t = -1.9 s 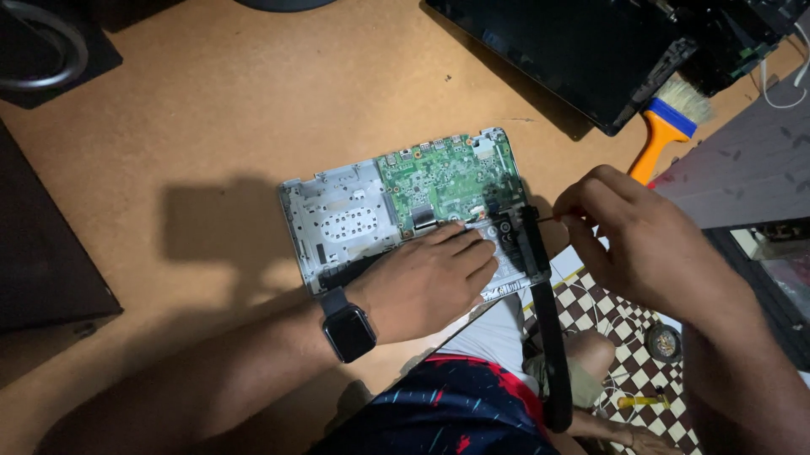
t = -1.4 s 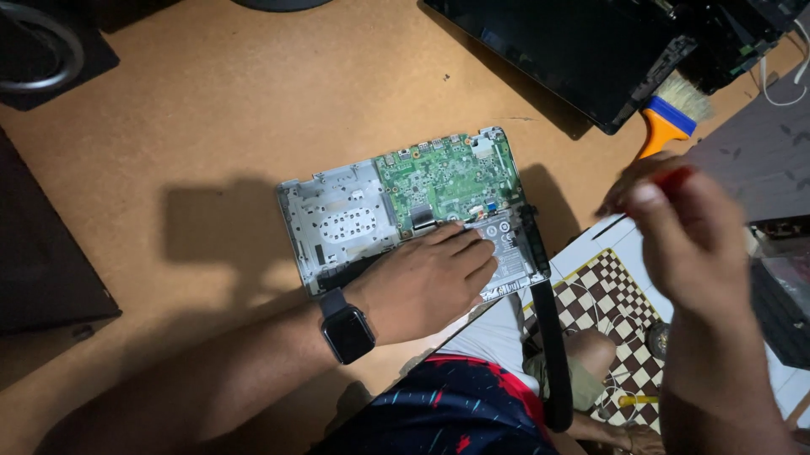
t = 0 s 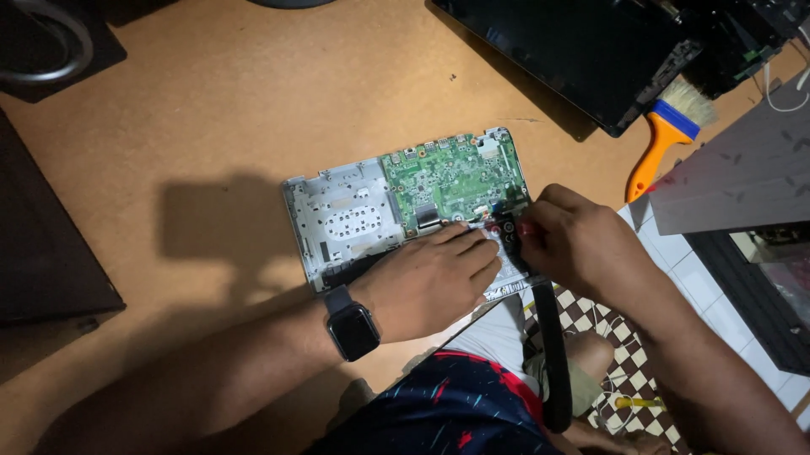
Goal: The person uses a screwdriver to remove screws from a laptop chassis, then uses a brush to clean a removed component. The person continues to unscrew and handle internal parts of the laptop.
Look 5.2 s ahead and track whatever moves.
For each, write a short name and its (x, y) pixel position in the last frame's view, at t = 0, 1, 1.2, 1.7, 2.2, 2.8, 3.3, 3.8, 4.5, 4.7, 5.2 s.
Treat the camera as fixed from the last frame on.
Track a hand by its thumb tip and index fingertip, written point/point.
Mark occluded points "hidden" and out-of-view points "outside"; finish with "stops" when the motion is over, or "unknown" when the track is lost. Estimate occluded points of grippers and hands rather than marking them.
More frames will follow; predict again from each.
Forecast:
red-handled screwdriver: (525, 229) (604, 219) (600, 222) (579, 238) (569, 248) (567, 247) (563, 252) (557, 252) (546, 249) (546, 247) (593, 266)
right hand: (527, 246)/(531, 229) (590, 228)/(591, 215) (581, 229)/(587, 215) (564, 243)/(567, 221) (550, 254)/(554, 241) (550, 257)/(553, 240) (543, 259)/(546, 243) (538, 255)/(539, 236) (538, 255)/(537, 237) (537, 255)/(537, 236) (574, 271)/(575, 261)

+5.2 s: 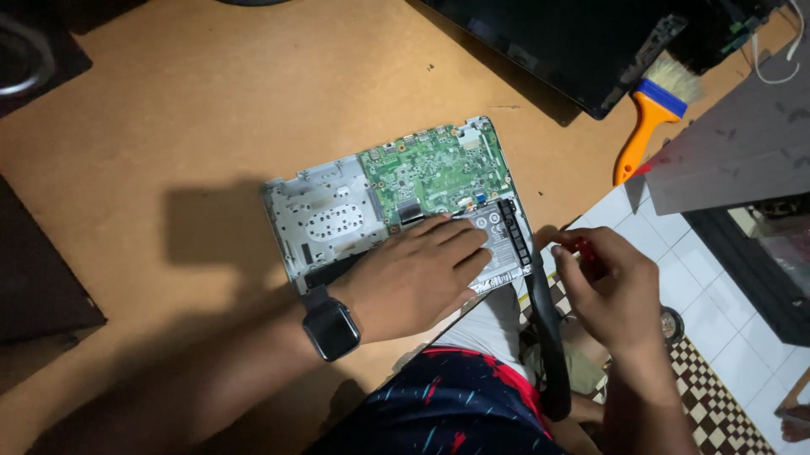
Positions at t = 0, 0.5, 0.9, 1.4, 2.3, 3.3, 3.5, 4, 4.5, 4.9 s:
red-handled screwdriver: (580, 249) (554, 274) (550, 271) (557, 266) (571, 265) (561, 259) (560, 250) (573, 250) (581, 247) (574, 247)
black ribbed plastic bracket: (515, 233) (518, 243) (517, 244) (521, 248) (548, 245) (523, 233) (521, 228) (524, 227) (536, 229) (536, 222)
left hand: (472, 291)/(482, 252) (487, 260)/(504, 227) (485, 255)/(497, 234) (482, 263)/(514, 215) (507, 245)/(550, 213) (492, 200)/(539, 201) (484, 194)/(514, 189) (503, 198)/(508, 203) (503, 202)/(516, 203) (500, 189)/(512, 193)
right hand: (560, 255)/(561, 244) (529, 278)/(534, 263) (524, 279)/(530, 267) (537, 273)/(532, 273) (552, 280)/(547, 270) (531, 256)/(537, 244) (533, 251)/(534, 240) (539, 242)/(546, 240) (554, 239)/(560, 235) (550, 241)/(552, 239)

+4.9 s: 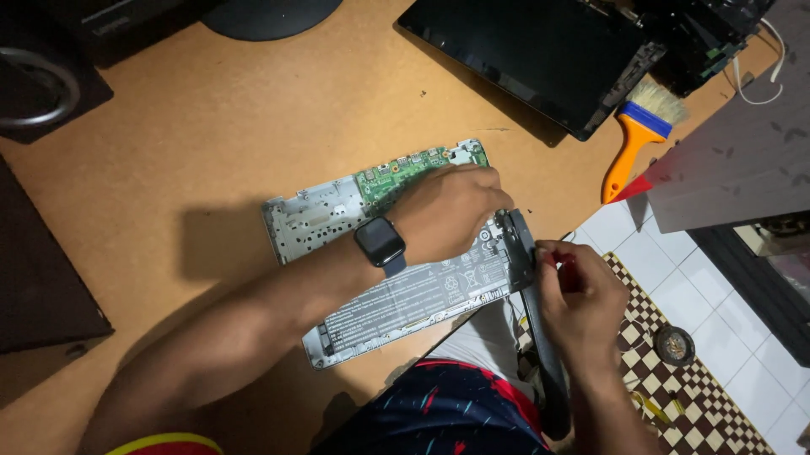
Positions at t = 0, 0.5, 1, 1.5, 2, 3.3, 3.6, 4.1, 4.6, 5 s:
red-handled screwdriver: (566, 260) (568, 279) (552, 319) (559, 306) (549, 306) (541, 295) (544, 297) (542, 297) (540, 297) (538, 290)
black ribbed plastic bracket: (523, 236) (520, 252) (532, 261) (527, 244) (514, 238) (502, 224) (508, 227) (511, 229) (519, 225) (518, 225)
left hand: (489, 206)/(502, 209) (482, 228)/(508, 231) (465, 284)/(485, 266) (447, 313)/(469, 285) (444, 308)/(469, 277) (441, 310)/(463, 282) (443, 311)/(466, 283) (466, 313)/(491, 239) (496, 307)/(496, 224) (500, 308)/(497, 227)
right hand: (543, 255)/(544, 253) (530, 276)/(536, 248) (528, 307)/(543, 282) (539, 303)/(550, 284) (524, 304)/(540, 282) (524, 296)/(538, 280) (522, 290)/(541, 282) (521, 287)/(536, 270) (513, 286)/(533, 269) (514, 279)/(528, 264)

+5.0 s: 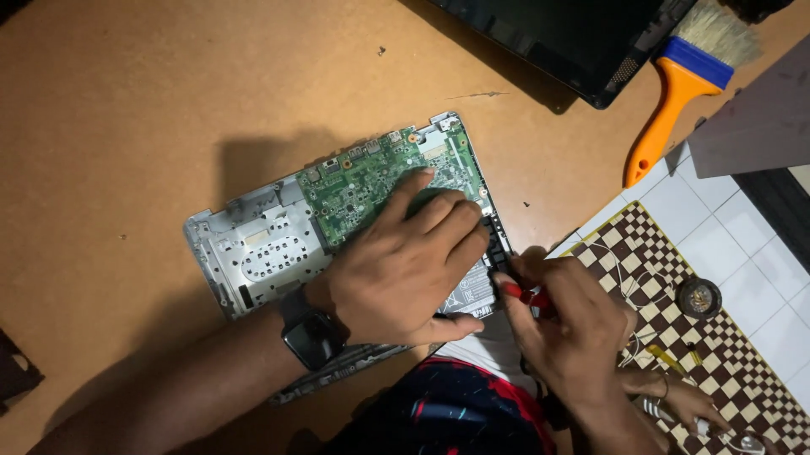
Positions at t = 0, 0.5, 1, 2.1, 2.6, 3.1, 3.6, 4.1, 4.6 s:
red-handled screwdriver: (528, 296) (529, 296) (520, 290) (553, 293) (521, 290) (531, 263) (612, 260) (582, 248) (570, 213)
black ribbed plastic bracket: (496, 246) (496, 255) (493, 257) (500, 258) (494, 234) (505, 215) (499, 238) stops
left hand: (482, 322)/(479, 229) (482, 313)/(480, 233) (489, 318)/(485, 214) (415, 239)/(470, 202) (319, 215)/(342, 195) (330, 229)/(344, 196) (397, 297)/(426, 275) (424, 327)/(438, 301) (444, 353)/(444, 352)
right hand: (501, 281)/(518, 266) (509, 286)/(520, 275) (511, 283)/(511, 267) (551, 299)/(532, 263) (525, 293)/(508, 274) (541, 279)/(526, 253) (593, 249)/(588, 227) (568, 224)/(568, 203) (540, 199)/(547, 183)

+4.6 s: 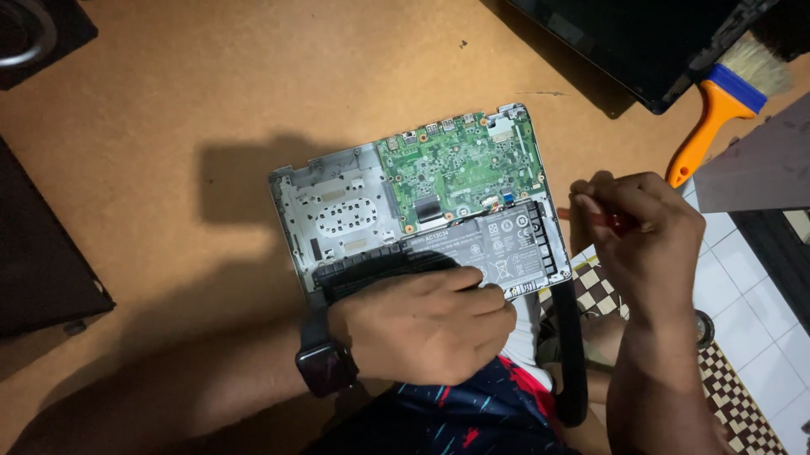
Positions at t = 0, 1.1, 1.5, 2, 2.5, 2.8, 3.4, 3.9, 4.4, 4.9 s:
red-handled screwdriver: (607, 219) (603, 332) (623, 319) (586, 326) (564, 297) (570, 274) (601, 224) (597, 222) (572, 225) (551, 227)
left hand: (495, 327)/(494, 327) (477, 275)/(489, 272) (479, 272)/(491, 273) (481, 285)/(488, 283) (467, 289)/(461, 288) (474, 285)/(470, 281) (462, 287)/(463, 276) (464, 288)/(463, 278) (478, 342)/(473, 325) (243, 125)/(249, 114)
right hand: (579, 203)/(588, 188) (584, 339)/(573, 303) (590, 317)/(633, 303) (560, 323)/(597, 317) (545, 294)/(583, 285) (566, 274)/(572, 255) (594, 227)/(603, 215) (577, 226)/(594, 214) (553, 227)/(588, 255) (568, 209)/(562, 210)

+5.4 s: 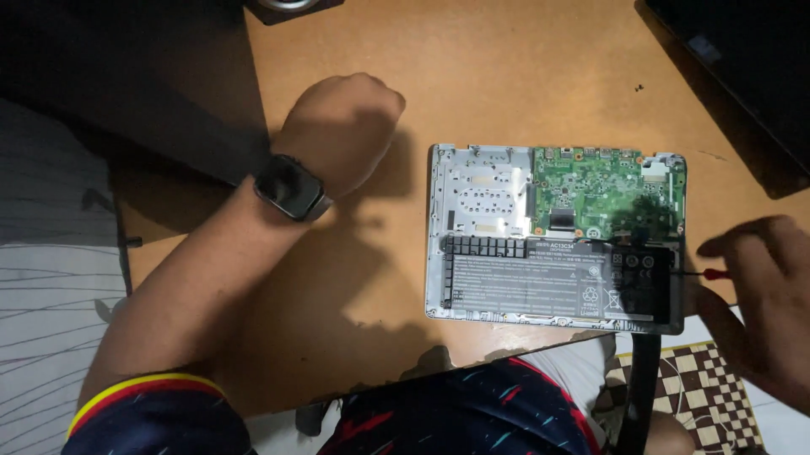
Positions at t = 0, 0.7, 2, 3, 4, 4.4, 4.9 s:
red-handled screwdriver: (711, 274) (692, 274) (706, 276) (713, 337) (725, 320) (783, 290) (772, 276)
left hand: (375, 120)/(374, 125) (382, 118)/(381, 128) (607, 309)/(642, 312) (624, 277)/(642, 280) (631, 301)/(684, 259) (592, 336)/(626, 311) (596, 335)/(625, 309)
right hand: (708, 293)/(714, 252) (731, 291)/(710, 267) (711, 292)/(723, 268) (699, 335)/(726, 332) (731, 322)/(724, 312) (778, 287)/(801, 286) (747, 273)/(781, 266)

